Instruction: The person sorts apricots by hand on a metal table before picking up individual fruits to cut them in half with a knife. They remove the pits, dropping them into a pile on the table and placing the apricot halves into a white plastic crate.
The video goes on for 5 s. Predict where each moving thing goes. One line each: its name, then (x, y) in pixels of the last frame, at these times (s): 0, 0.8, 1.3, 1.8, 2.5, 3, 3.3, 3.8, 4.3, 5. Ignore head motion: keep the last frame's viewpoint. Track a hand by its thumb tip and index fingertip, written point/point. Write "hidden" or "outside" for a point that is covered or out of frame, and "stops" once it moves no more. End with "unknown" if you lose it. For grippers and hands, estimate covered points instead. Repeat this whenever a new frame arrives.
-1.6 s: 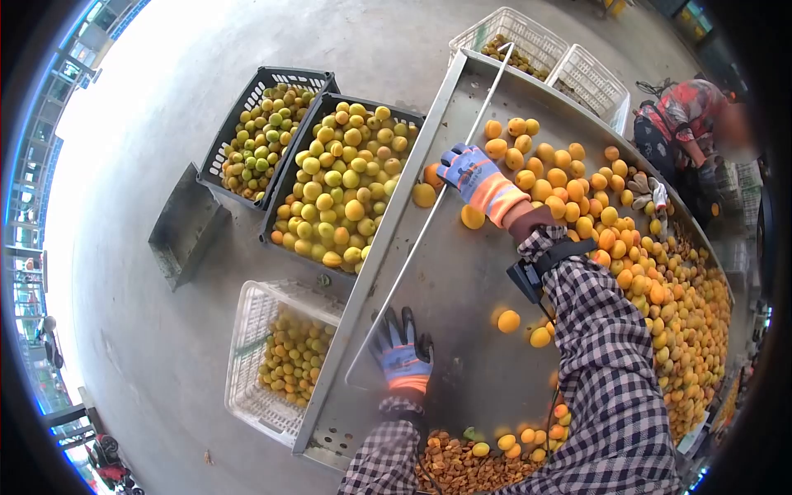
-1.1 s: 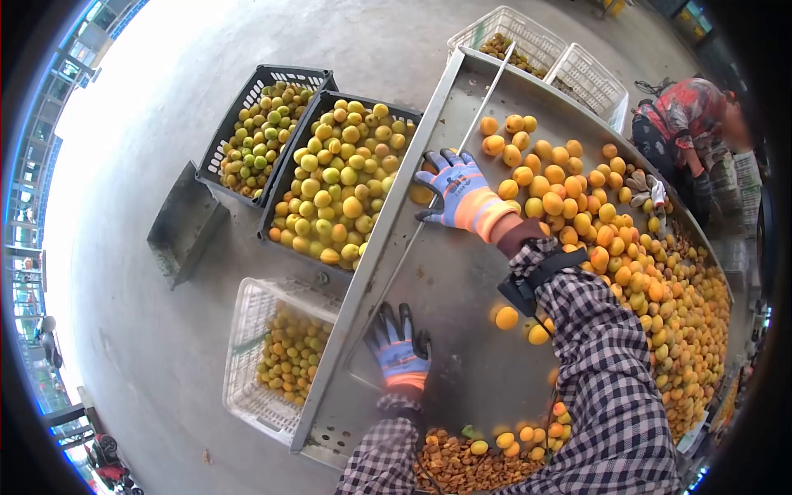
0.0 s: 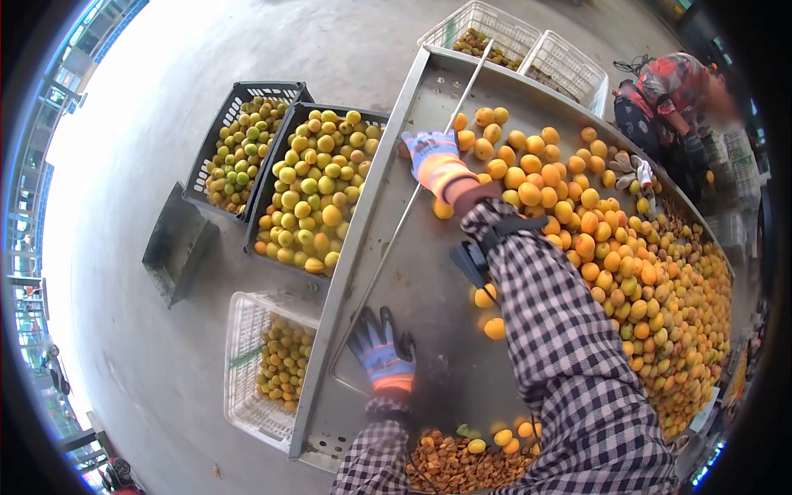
left hand: (409, 335)/(385, 309) (407, 337)/(383, 310) (409, 337)/(382, 310) (406, 335)/(382, 309) (408, 334)/(384, 309) (409, 334)/(384, 311) (407, 336)/(382, 312) (408, 335)/(388, 314) (408, 338)/(389, 319) (516, 329)/(523, 303)
right hand: (415, 156)/(409, 138) (457, 140)/(465, 125) (551, 314)/(554, 290) (521, 175)/(531, 152) (450, 221)/(464, 191) (499, 330)/(497, 314) (557, 370)/(559, 349) (560, 297)/(567, 286) (558, 350)/(570, 332) (598, 289)/(608, 267)

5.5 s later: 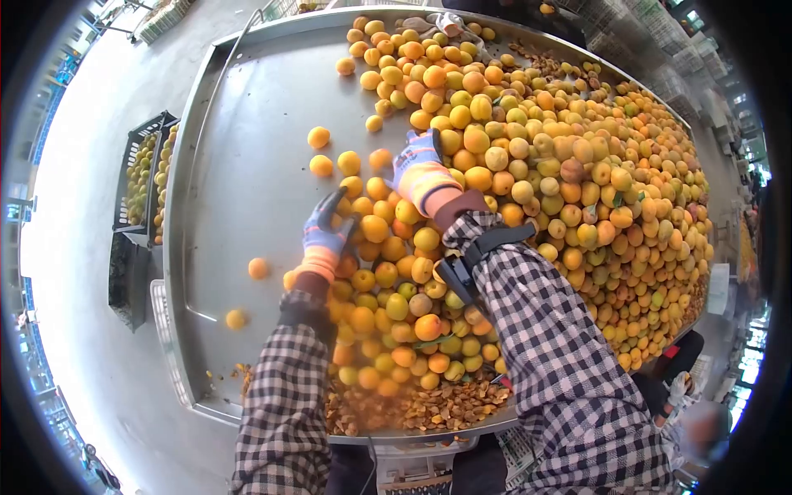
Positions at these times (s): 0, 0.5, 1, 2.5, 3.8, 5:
curved knife with red handle: (504, 382) (504, 382) hidden (528, 394) (548, 400) (488, 376)
white plastic crate of apricot halves: (423, 444) (423, 444) (423, 444) (423, 444) (423, 444) (424, 399)
left hand: (355, 216)/(339, 188) (408, 273)/(397, 250) (305, 284)/(293, 260) (425, 394)/(428, 376) (372, 469)/(368, 469) (362, 418)/(352, 418)
right hand: (390, 182)/(403, 165) (421, 220)/(424, 197) (314, 208)/(309, 180) (537, 397)/(541, 389) (552, 417)/(560, 406) (480, 392)/(494, 382)

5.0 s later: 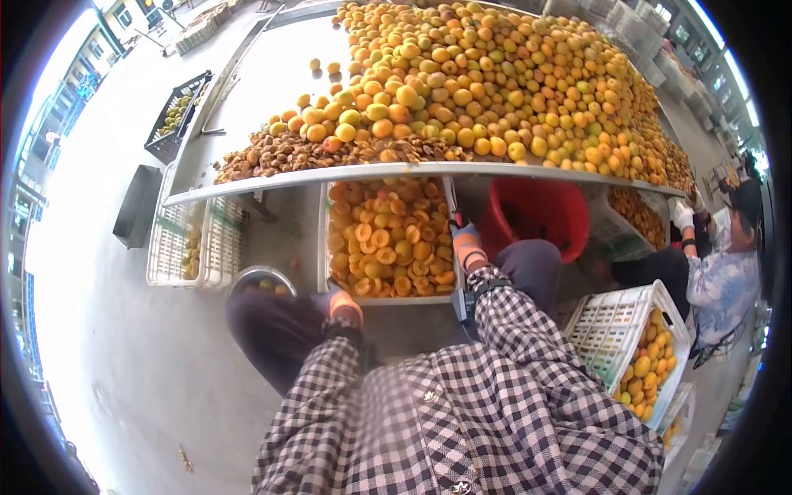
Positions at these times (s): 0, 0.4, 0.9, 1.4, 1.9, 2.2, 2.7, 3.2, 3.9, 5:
curved knife with red handle: (457, 215) (454, 227) (436, 275) (456, 242) (474, 213) (461, 232) (419, 268) (392, 207) (467, 148) (430, 143)
white plastic crate of apricot halves: (389, 240) (381, 245) (375, 246) (368, 245) (379, 235) (376, 230) (384, 231) stops
left hand: (323, 284)/(313, 290) (310, 277)/(297, 275) (281, 224)/(272, 216) (293, 249)/(287, 255) (295, 208)/(288, 208) (298, 216)/(283, 210) (368, 274)/(361, 271) (441, 352)/(442, 355) (414, 191)/(417, 186) (399, 154)/(399, 133)
right hand: (449, 221)/(464, 218) (442, 241)/(457, 236) (420, 275)/(437, 278) (465, 184)/(470, 178) (481, 217)/(483, 218) (475, 238)/(477, 236) (414, 287)/(414, 287) (403, 219)/(398, 206) (468, 143)/(456, 140) (434, 157)/(430, 133)

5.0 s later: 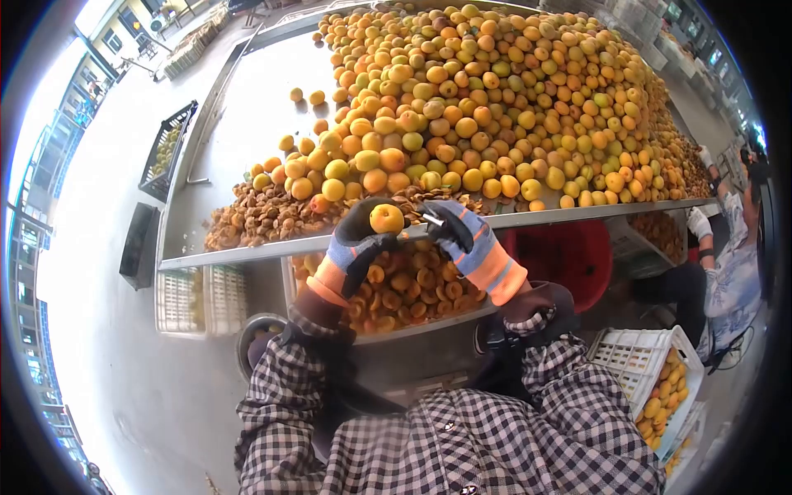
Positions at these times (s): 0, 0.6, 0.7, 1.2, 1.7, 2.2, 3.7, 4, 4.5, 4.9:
curved knife with red handle: (432, 219) (400, 228) (400, 231) (401, 237) (408, 235) (386, 238) (400, 286) (419, 271) (451, 253) (424, 227)
yellow apricot: (386, 219) (375, 219) (378, 222) (378, 228) (385, 225) (373, 218) (381, 274) (386, 279) (389, 261) (390, 236)
left hand: (395, 239)/(393, 205) (387, 242)/(381, 199) (388, 243)/(382, 201) (386, 242)/(385, 209) (395, 237)/(390, 205) (363, 211)/(386, 218) (384, 280)/(384, 261) (392, 284)/(398, 262) (398, 271)/(401, 244) (407, 251)/(402, 217)
right hand: (437, 235)/(431, 207) (412, 255)/(406, 231) (408, 257)/(403, 235) (405, 260)/(401, 239) (405, 257)/(404, 236) (398, 258)/(395, 235) (388, 303)/(391, 270) (405, 290)/(412, 255) (428, 269)/(432, 247) (405, 231)/(410, 216)

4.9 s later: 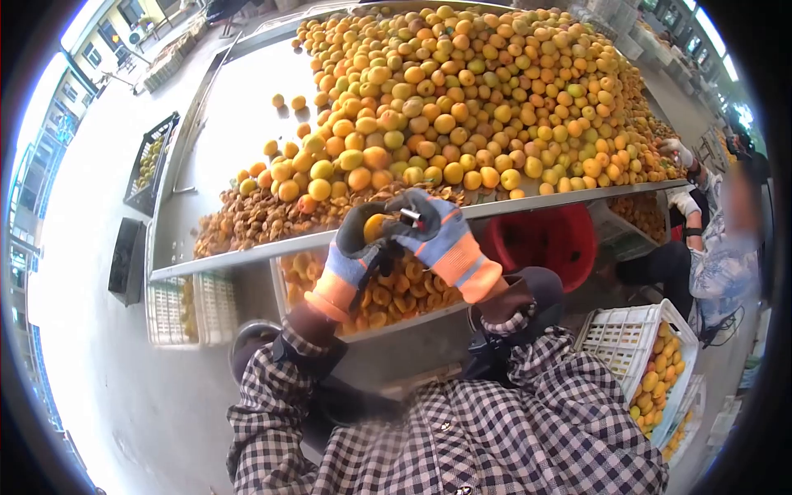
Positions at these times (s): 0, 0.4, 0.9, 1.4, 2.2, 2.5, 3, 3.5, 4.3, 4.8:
curved knife with red handle: (410, 215) (425, 183) (470, 174) (461, 168) (461, 163) (451, 161) (436, 169) (437, 168) (453, 126) (363, 191)
yellow apricot: (377, 228) (367, 219) (394, 234) (390, 234) (393, 234) (394, 240) (402, 256) (404, 249) (367, 214) (365, 220)
left hand: (394, 240)/(387, 209) (376, 231)/(376, 202) (408, 246)/(409, 223) (408, 238)/(403, 220) (414, 242)/(405, 220) (417, 245)/(412, 229) (423, 270)/(428, 250) (423, 263)/(419, 240) (368, 226)/(359, 177) (345, 189)/(366, 200)
right hand: (392, 220)/(396, 206) (398, 189)/(401, 183) (445, 160)/(433, 153) (438, 157)/(432, 155) (444, 148)/(432, 158) (438, 149)/(428, 160) (423, 165)/(412, 171) (416, 161)/(417, 173) (441, 106)/(432, 123) (361, 204)/(356, 180)

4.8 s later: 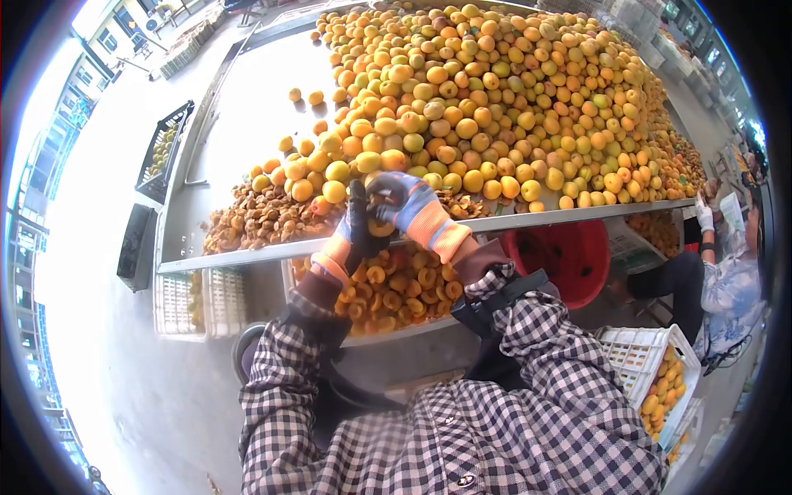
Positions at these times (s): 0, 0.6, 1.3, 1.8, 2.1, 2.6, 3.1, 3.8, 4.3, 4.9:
curved knife with red handle: (379, 198) (424, 169) (402, 181) (380, 205) (383, 204) (383, 207) (391, 206) (379, 199) (377, 200) (389, 202)
orange apricot: hidden (378, 181) (361, 186) (357, 205) (363, 203) (364, 202) (372, 200) stops
left hand: (361, 194)/(381, 206) (379, 194)/(370, 178) (366, 209)/(366, 176) (370, 222)/(367, 183) (379, 220)/(375, 182) (376, 213)/(380, 183) (389, 215)/(387, 184) (374, 199)/(391, 192) (354, 186)/(389, 196) (385, 203)/(379, 180)
right hand: (376, 211)/(372, 187) (408, 173)/(412, 163) (401, 192)/(400, 181) (391, 226)/(387, 203) (395, 228)/(392, 199) (382, 231)/(376, 204) (393, 230)/(391, 209) (387, 232)/(382, 217) (378, 236)/(383, 221) (377, 227)/(376, 193)

